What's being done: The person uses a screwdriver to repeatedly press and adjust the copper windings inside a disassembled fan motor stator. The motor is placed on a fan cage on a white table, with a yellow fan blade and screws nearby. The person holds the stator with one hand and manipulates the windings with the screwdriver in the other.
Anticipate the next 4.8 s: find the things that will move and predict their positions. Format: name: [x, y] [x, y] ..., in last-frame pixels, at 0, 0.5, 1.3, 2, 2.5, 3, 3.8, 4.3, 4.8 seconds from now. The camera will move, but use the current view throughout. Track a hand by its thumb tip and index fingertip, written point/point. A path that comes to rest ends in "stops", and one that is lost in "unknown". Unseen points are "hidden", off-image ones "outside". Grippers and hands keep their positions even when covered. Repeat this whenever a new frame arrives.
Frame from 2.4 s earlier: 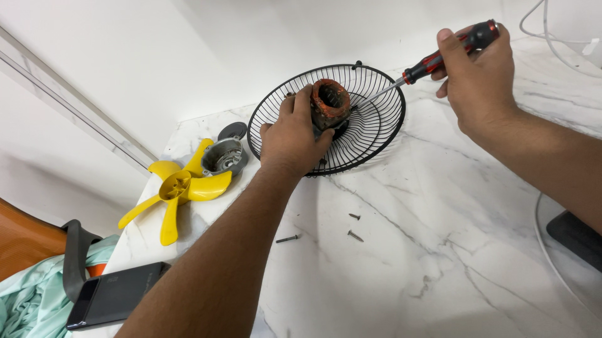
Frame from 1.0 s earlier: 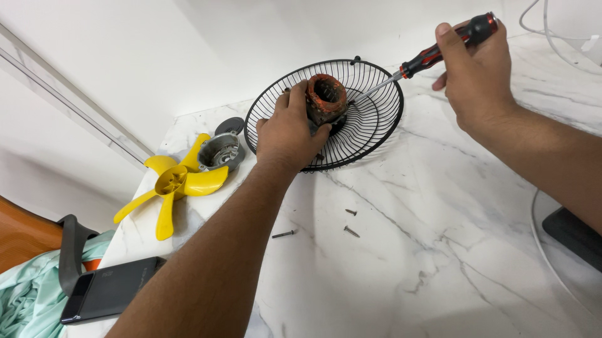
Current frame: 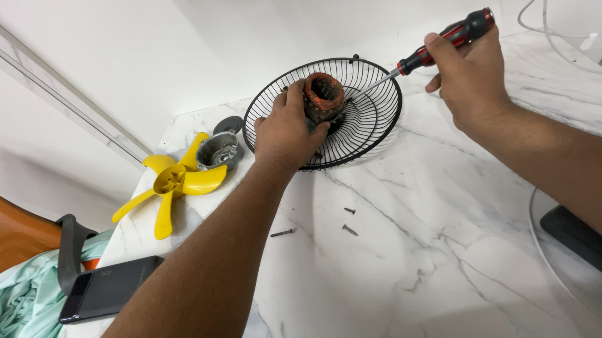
red and black screwdriver: [420, 57] [419, 55] [420, 57] [421, 58] [418, 57] [419, 56] [420, 57] [419, 59] [407, 62]
right hand: [434, 45]/[454, 35] [426, 46]/[449, 31] [429, 42]/[452, 29] [433, 39]/[455, 34] [442, 38]/[456, 23] [439, 40]/[457, 27] [449, 41]/[464, 24] [446, 39]/[459, 23] [428, 45]/[443, 30]

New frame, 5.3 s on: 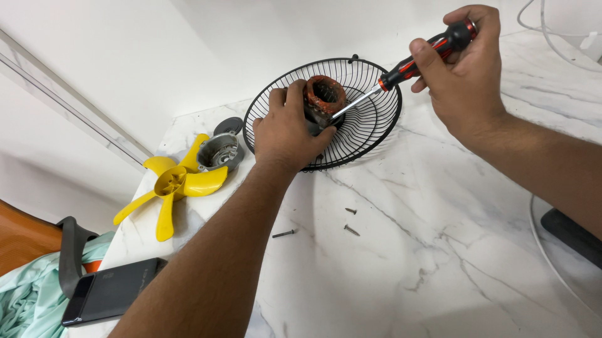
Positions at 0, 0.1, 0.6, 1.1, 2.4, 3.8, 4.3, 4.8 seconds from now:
red and black screwdriver: [407, 69] [409, 67] [411, 65] [414, 59] [387, 75] [389, 74] [387, 76] [379, 84]
left hand: [331, 135]/[300, 84] [333, 135]/[298, 85] [339, 137]/[287, 80] [340, 135]/[291, 88] [335, 143]/[310, 81] [326, 142]/[318, 75] stops
right hand: [419, 44]/[449, 24] [430, 49]/[451, 22] [439, 56]/[454, 18] [439, 42]/[470, 7] [393, 78]/[424, 44] [388, 74]/[424, 48] [384, 79]/[417, 50] [373, 93]/[403, 57]

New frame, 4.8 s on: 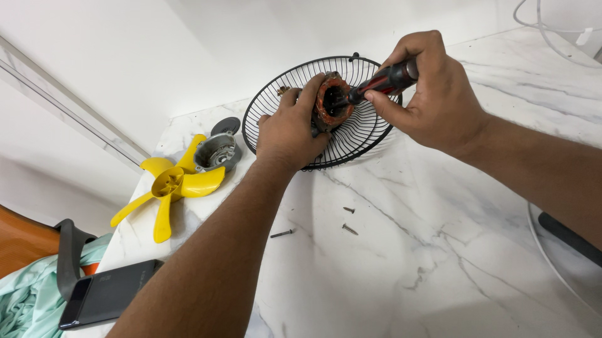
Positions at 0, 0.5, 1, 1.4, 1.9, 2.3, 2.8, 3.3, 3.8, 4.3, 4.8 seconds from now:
right hand: [370, 94]/[400, 58] [372, 94]/[396, 60] [374, 90]/[401, 60] [368, 97]/[389, 63] [374, 86]/[398, 56] [375, 86]/[401, 55] [375, 86]/[401, 57] [373, 88]/[398, 57] [379, 82]/[407, 51] [376, 88]/[403, 58] [372, 89]/[397, 59]

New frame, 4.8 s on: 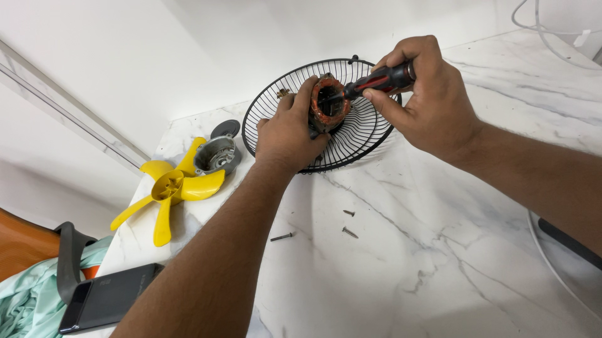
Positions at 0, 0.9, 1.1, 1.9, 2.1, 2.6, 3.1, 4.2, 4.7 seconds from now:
red and black screwdriver: [373, 83] [373, 84] [374, 84] [386, 68] [402, 54] [401, 60] [409, 60] [403, 63] [405, 63]
motor stator with copper windings: [328, 102] [328, 102] [328, 102] [315, 102] stops
left hand: [325, 144]/[311, 77] [325, 143]/[311, 76] [326, 142]/[311, 76] [332, 131]/[290, 101] [335, 128]/[283, 102] [321, 134]/[292, 86] [318, 131]/[295, 95] [317, 131]/[297, 102] [317, 130]/[299, 103]
right hand: [371, 91]/[396, 61] [372, 92]/[397, 63] [372, 91]/[397, 62] [393, 65]/[429, 40] [420, 43]/[456, 18] [417, 44]/[451, 13] [422, 44]/[461, 11] [420, 45]/[441, 28] [430, 41]/[443, 22]

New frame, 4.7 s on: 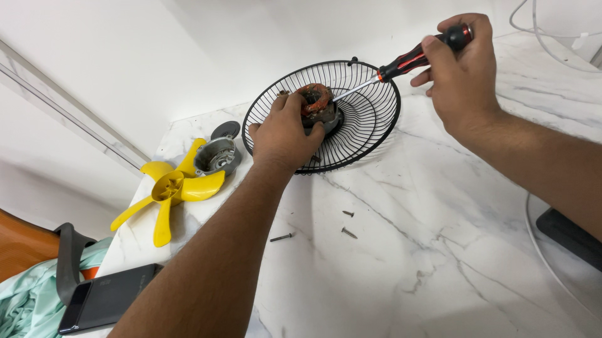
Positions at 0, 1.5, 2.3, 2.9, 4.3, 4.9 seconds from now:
red and black screwdriver: [404, 64] [398, 65] [417, 65] [419, 70] [401, 66] [402, 63]
left hand: [317, 130]/[299, 103] [334, 133]/[294, 94] [320, 142]/[300, 93] [333, 143]/[299, 89] [316, 137]/[293, 91] [318, 136]/[295, 98]
right hand: [430, 43]/[443, 24] [423, 38]/[441, 37] [458, 32]/[465, 27] [456, 31]/[461, 33] [419, 45]/[435, 31] [418, 36]/[431, 28]

